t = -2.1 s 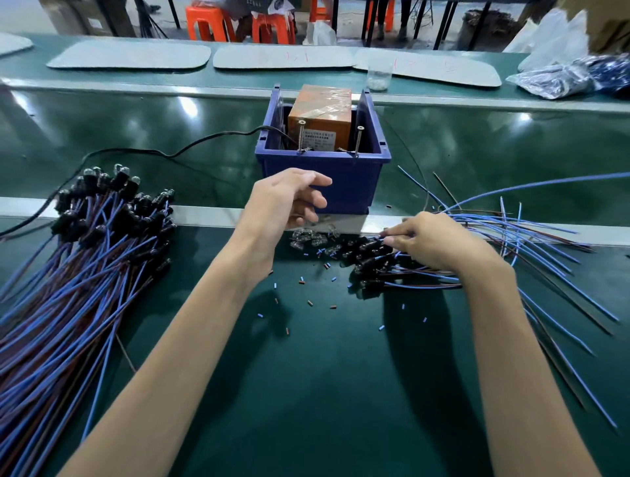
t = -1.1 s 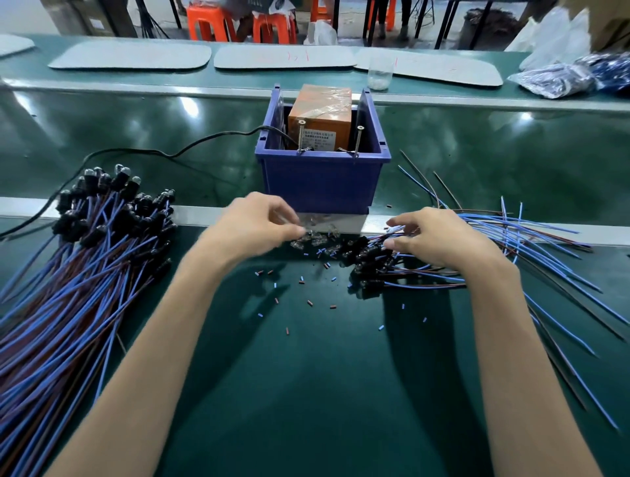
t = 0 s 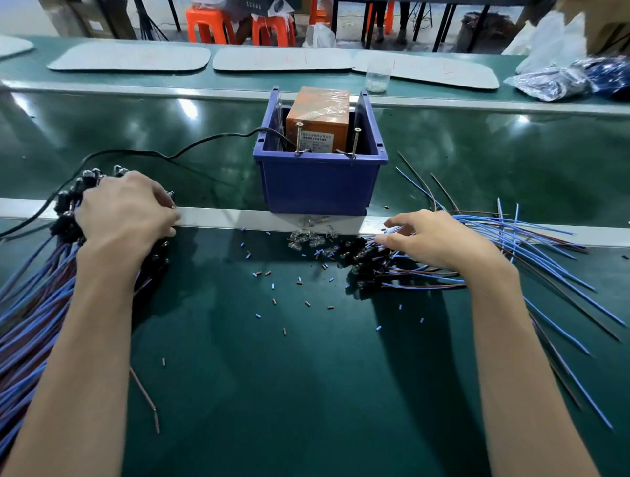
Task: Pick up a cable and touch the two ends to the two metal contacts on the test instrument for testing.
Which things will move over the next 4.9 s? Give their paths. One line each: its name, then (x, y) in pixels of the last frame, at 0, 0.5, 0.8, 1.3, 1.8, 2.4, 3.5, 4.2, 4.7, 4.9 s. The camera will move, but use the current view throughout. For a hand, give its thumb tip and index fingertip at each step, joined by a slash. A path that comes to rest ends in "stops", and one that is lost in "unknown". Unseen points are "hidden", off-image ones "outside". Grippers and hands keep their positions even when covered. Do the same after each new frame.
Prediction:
blue and brown cable with bulb socket: hidden (163, 218) (227, 245) (323, 175) (343, 224) (366, 283) (354, 289) (355, 287) (360, 277) (359, 274)
left hand: (181, 215)/(174, 209) (279, 138)/(269, 126) (370, 168)/(376, 142) (273, 153)/(334, 175) (218, 169)/(262, 182) (344, 213)/(363, 229) (345, 184)/(350, 214) (326, 173)/(341, 199) (311, 174)/(330, 176) (305, 173)/(325, 172)
right hand: (373, 234)/(382, 224) (344, 208)/(340, 179) (330, 192)/(319, 161) (385, 142)/(365, 160) (406, 128)/(415, 161) (402, 145)/(402, 158) (380, 163)/(381, 167) (392, 155)/(384, 163) (421, 125)/(383, 151) (415, 132)/(376, 150)

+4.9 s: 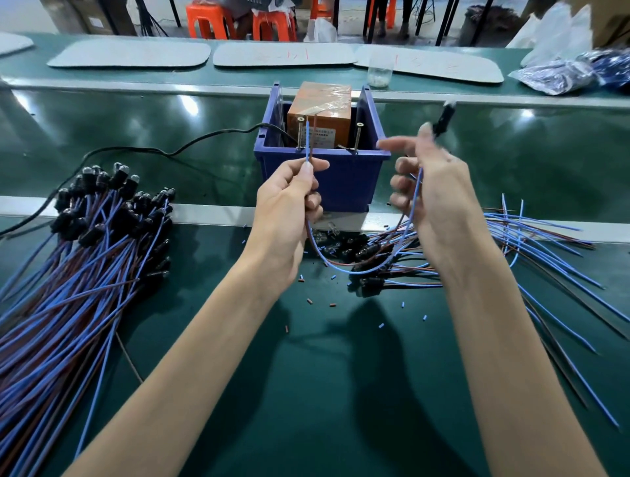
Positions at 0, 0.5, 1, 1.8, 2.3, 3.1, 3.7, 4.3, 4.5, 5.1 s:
blue and brown cable with bulb socket: (362, 271) (347, 281) (355, 288) (362, 263) (369, 246) (368, 246) (368, 246) (364, 249) (363, 250) (358, 257)
left hand: (307, 170)/(327, 168) (334, 170)/(335, 167) (333, 167)/(331, 165) (295, 165)/(293, 152) (286, 177)/(285, 159) (279, 185)/(291, 167) (281, 186)/(293, 170) stops
right hand: (419, 126)/(379, 145) (341, 159)/(336, 177) (330, 179)/(333, 178) (378, 151)/(386, 160) (402, 164)/(400, 150) (387, 169)/(384, 166) (389, 175)/(382, 169) (384, 175)/(375, 169) (381, 176)/(371, 170) (369, 179)/(360, 173)

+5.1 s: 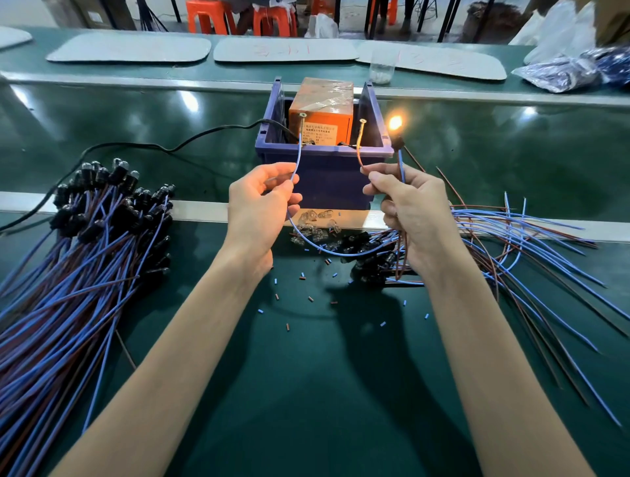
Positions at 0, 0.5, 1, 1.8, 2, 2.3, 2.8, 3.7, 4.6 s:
blue and brown cable with bulb socket: (359, 255) (356, 256) (355, 263) (365, 235) (397, 156) (567, 96) (480, 221) hidden hidden
left hand: (286, 182)/(296, 165) (287, 181)/(297, 165) (297, 185)/(307, 171) (269, 159)/(275, 167) (277, 144)/(276, 146) (265, 154)/(260, 146) (285, 162)/(296, 159) (176, 284)/(170, 266) (308, 156)/(292, 145)
right hand: (371, 176)/(362, 170) (369, 178)/(358, 171) (364, 178)/(352, 174) (458, 115)/(413, 150) (510, 102)/(470, 105) (511, 112)/(512, 77) (392, 232)/(382, 220) (388, 216)/(382, 202) (342, 207)/(330, 177)

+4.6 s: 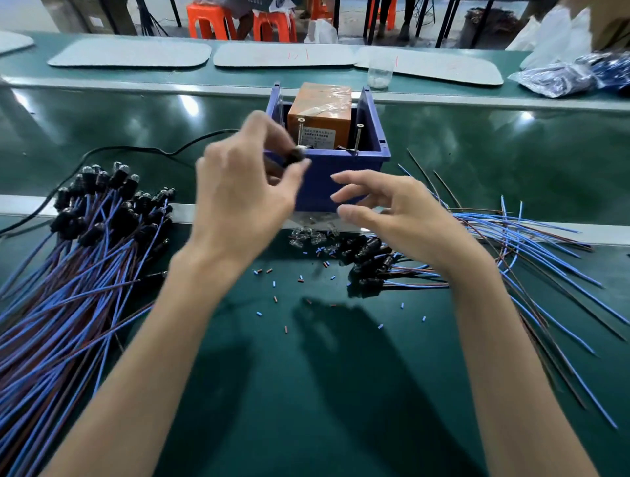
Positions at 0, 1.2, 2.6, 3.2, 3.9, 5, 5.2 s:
blue and brown cable with bulb socket: (148, 308) (330, 213) (360, 277) (357, 285) stops
left hand: (306, 159)/(290, 149) (180, 144)/(228, 169) (340, 179)/(350, 211) (346, 180)/(353, 207) (348, 182)/(353, 211) (345, 177)/(346, 209) (353, 187)/(353, 217)
right hand: (339, 210)/(327, 180) (443, 118)/(430, 144) (367, 163)/(371, 158) (353, 181)/(353, 171) (354, 186)/(362, 166) (361, 163)/(354, 169) (351, 178)/(351, 183)

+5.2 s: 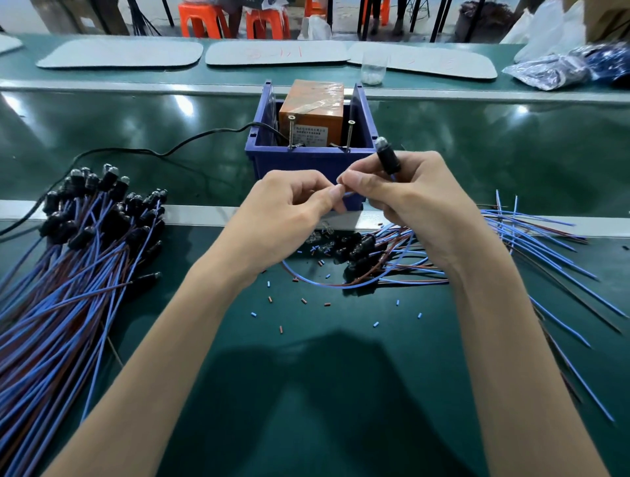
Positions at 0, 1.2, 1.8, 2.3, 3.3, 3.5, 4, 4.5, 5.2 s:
blue and brown cable with bulb socket: (352, 285) (351, 254) (353, 257) (346, 285) (371, 261) (363, 250) (357, 246) stops
left hand: (344, 185)/(344, 216) (316, 163)/(319, 196) (292, 154)/(320, 165) (317, 136)/(338, 133) (271, 168)/(271, 144) (261, 153)/(259, 146) (261, 170)/(264, 145) (265, 169)/(278, 153) (257, 181)/(272, 162)
right hand: (342, 177)/(342, 182) (381, 157)/(382, 171) (419, 108)/(401, 92) (315, 177)/(306, 181) (401, 145)/(403, 141) (397, 149)/(396, 146) (385, 166)/(379, 154) (376, 166)/(364, 150) (380, 169)/(366, 153)

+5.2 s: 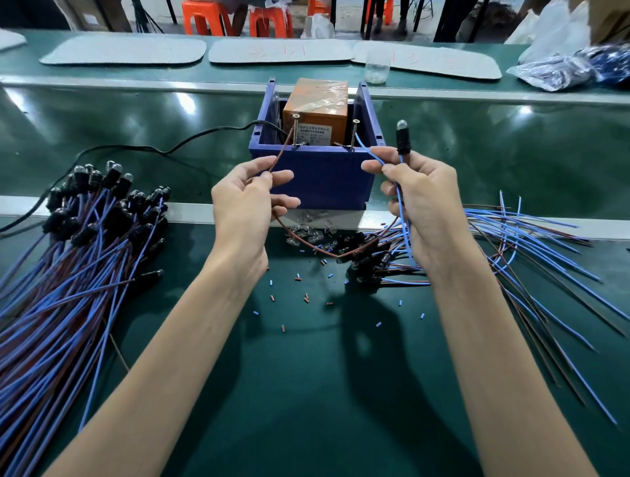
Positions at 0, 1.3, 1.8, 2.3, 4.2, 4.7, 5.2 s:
blue and brown cable with bulb socket: (360, 249) (361, 248) (361, 249) (360, 250) (410, 161) (564, 118) (473, 219)
left hand: (261, 179)/(276, 161) (268, 183)/(287, 168) (270, 184)/(288, 166) (269, 183)/(290, 168) (287, 162)/(303, 148) (279, 159)/(298, 154) (190, 286)/(174, 269)
right hand: (385, 169)/(371, 153) (389, 170)/(372, 155) (387, 169)/(372, 154) (385, 171)/(368, 156) (535, 100)/(504, 101) (476, 160)/(463, 141) (397, 255)/(383, 222)

